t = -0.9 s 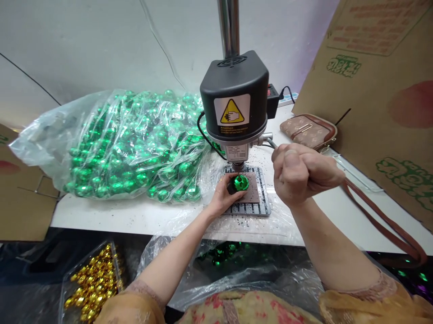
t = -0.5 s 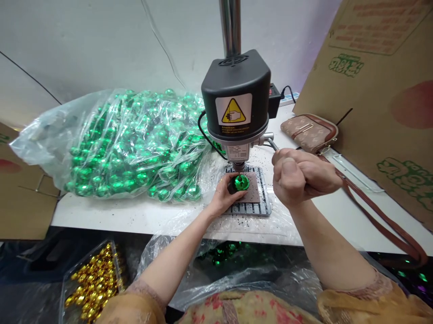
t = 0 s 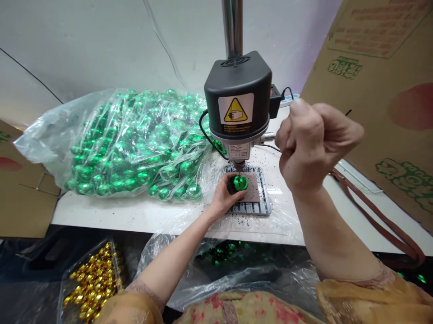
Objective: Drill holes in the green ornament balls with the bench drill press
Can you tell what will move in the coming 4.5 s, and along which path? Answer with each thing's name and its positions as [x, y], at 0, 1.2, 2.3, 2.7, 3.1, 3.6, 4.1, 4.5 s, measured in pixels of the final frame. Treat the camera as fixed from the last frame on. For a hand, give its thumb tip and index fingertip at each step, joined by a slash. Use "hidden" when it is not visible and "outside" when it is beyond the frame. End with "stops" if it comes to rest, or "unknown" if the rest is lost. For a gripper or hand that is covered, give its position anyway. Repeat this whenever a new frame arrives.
green ornament ball: hidden hidden [232, 179] [236, 179] [240, 181] stops
metal drill press feed lever: [276, 138] [272, 135] [276, 142] [278, 141] [279, 141] [276, 142] [273, 144] [273, 146]
left hand: [246, 191]/[237, 176] [230, 144]/[227, 142] [232, 178]/[228, 171] [234, 177]/[232, 171] [245, 185]/[238, 174] stops
right hand: [293, 109]/[295, 153] [291, 111]/[294, 150] [293, 111]/[293, 152] [298, 112]/[294, 152] [297, 112]/[295, 153] [292, 135]/[295, 170] [284, 150]/[296, 178] [278, 161]/[295, 186]

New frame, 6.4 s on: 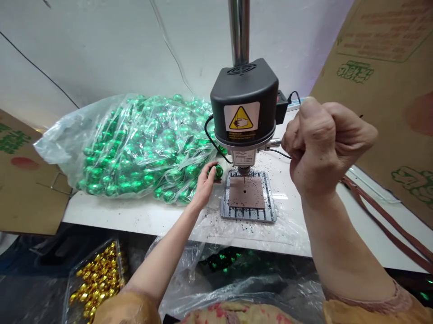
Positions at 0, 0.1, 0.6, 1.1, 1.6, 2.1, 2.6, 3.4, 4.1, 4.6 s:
green ornament ball: [216, 172] [218, 180] [233, 189] [236, 181] [243, 184] [246, 186] [246, 187] [246, 187] [246, 187] [239, 251]
metal drill press feed lever: [281, 143] [281, 145] [287, 145] [290, 146] [290, 145] [288, 146] [284, 150] [282, 151] [282, 154] [283, 148]
left hand: [216, 165]/[219, 163] [210, 171]/[218, 168] [234, 189]/[232, 178] [238, 180]/[233, 171] [248, 191]/[241, 175] [252, 191]/[243, 179] [252, 192]/[243, 179] [252, 193]/[243, 180] [252, 192]/[244, 179] [247, 265]/[247, 245]
right hand: [303, 103]/[301, 149] [303, 103]/[302, 149] [308, 103]/[301, 149] [307, 107]/[302, 151] [306, 107]/[304, 152] [304, 109]/[302, 153] [302, 141]/[301, 176] [289, 163]/[307, 187] [284, 167]/[301, 193] [302, 114]/[302, 157]

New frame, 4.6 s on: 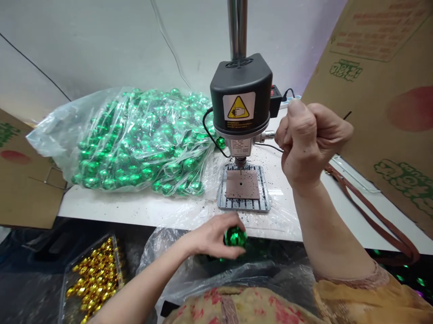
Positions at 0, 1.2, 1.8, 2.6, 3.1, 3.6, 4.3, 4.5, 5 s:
green ornament ball: hidden hidden [228, 178] [240, 178] [241, 179] [242, 180] [243, 179] [243, 180] [240, 222]
left hand: [242, 249]/[243, 231] [227, 147]/[226, 146] [229, 178]/[228, 167] [244, 184]/[238, 171] [247, 186]/[240, 172] [247, 186]/[240, 172] [247, 186]/[240, 172] [247, 186]/[239, 173] [247, 233]/[241, 210]
right hand: [290, 103]/[291, 144] [289, 108]/[291, 146] [292, 109]/[290, 148] [293, 112]/[291, 150] [291, 116]/[286, 155] [286, 137]/[292, 167] [282, 150]/[294, 175] [278, 156]/[294, 180] [291, 91]/[295, 134]

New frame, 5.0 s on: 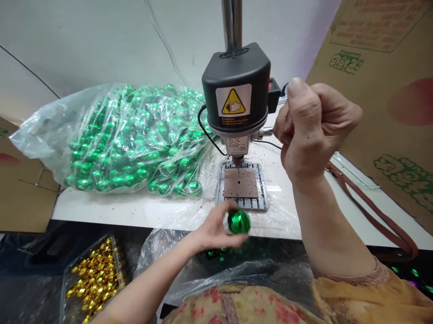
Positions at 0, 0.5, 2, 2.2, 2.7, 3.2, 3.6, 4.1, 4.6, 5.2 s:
green ornament ball: hidden hidden hidden hidden hidden [216, 170] [232, 175] [236, 178] [240, 178] [240, 178]
left hand: [246, 233]/[239, 209] [180, 196]/[164, 183] [172, 168]/[177, 160] [197, 173]/[206, 168] [213, 166]/[219, 159] [208, 163]/[213, 159] [234, 180]/[228, 166] [242, 183]/[235, 169] [245, 185]/[237, 170] [247, 184]/[238, 171]
right hand: [292, 83]/[295, 132] [294, 93]/[289, 140] [289, 111]/[287, 149] [289, 112]/[288, 150] [288, 116]/[288, 152] [291, 112]/[287, 152] [292, 114]/[290, 152] [294, 112]/[291, 154] [290, 83]/[288, 135] [288, 128]/[289, 165]

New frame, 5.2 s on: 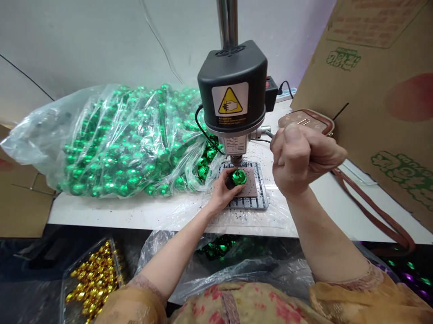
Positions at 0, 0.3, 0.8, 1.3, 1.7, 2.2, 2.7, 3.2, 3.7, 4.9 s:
green ornament ball: [239, 177] [239, 178] [239, 178] [238, 178] [232, 188] hidden hidden hidden hidden hidden
green ornament ball: hidden hidden hidden hidden hidden [202, 167] [207, 162] [228, 171] [235, 172] [239, 177]
left hand: [245, 183]/[237, 170] [245, 184]/[236, 170] [245, 184]/[237, 170] [245, 184]/[237, 170] [240, 192]/[232, 179] [205, 172]/[209, 166] [208, 163]/[204, 153] [230, 171]/[225, 161] [238, 179]/[233, 164] [245, 183]/[236, 170]
right hand: [287, 127]/[287, 164] [283, 136]/[294, 167] [279, 148]/[292, 174] [274, 157]/[293, 180] [286, 73]/[295, 130] [294, 85]/[289, 139] [290, 90]/[287, 139] [292, 94]/[288, 142] [292, 98]/[286, 141] [288, 113]/[287, 156]

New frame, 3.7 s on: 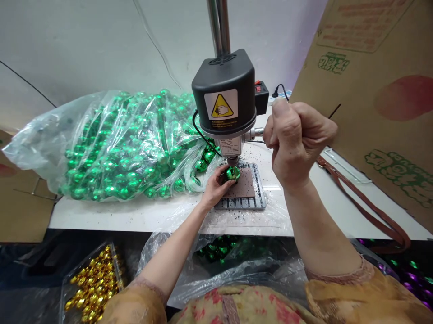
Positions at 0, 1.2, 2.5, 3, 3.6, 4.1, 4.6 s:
green ornament ball: [233, 174] [237, 178] [236, 178] [235, 179] [220, 184] [222, 202] [222, 209]
left hand: [235, 180]/[231, 165] [242, 183]/[233, 172] [242, 184]/[234, 172] [242, 184]/[233, 172] [227, 189]/[216, 183] [231, 206]/[221, 200] [235, 215]/[220, 208]
right hand: [275, 103]/[276, 142] [274, 116]/[277, 156] [269, 146]/[282, 173] [277, 65]/[272, 115] [276, 60]/[276, 119] [278, 69]/[275, 119] [281, 76]/[276, 120]

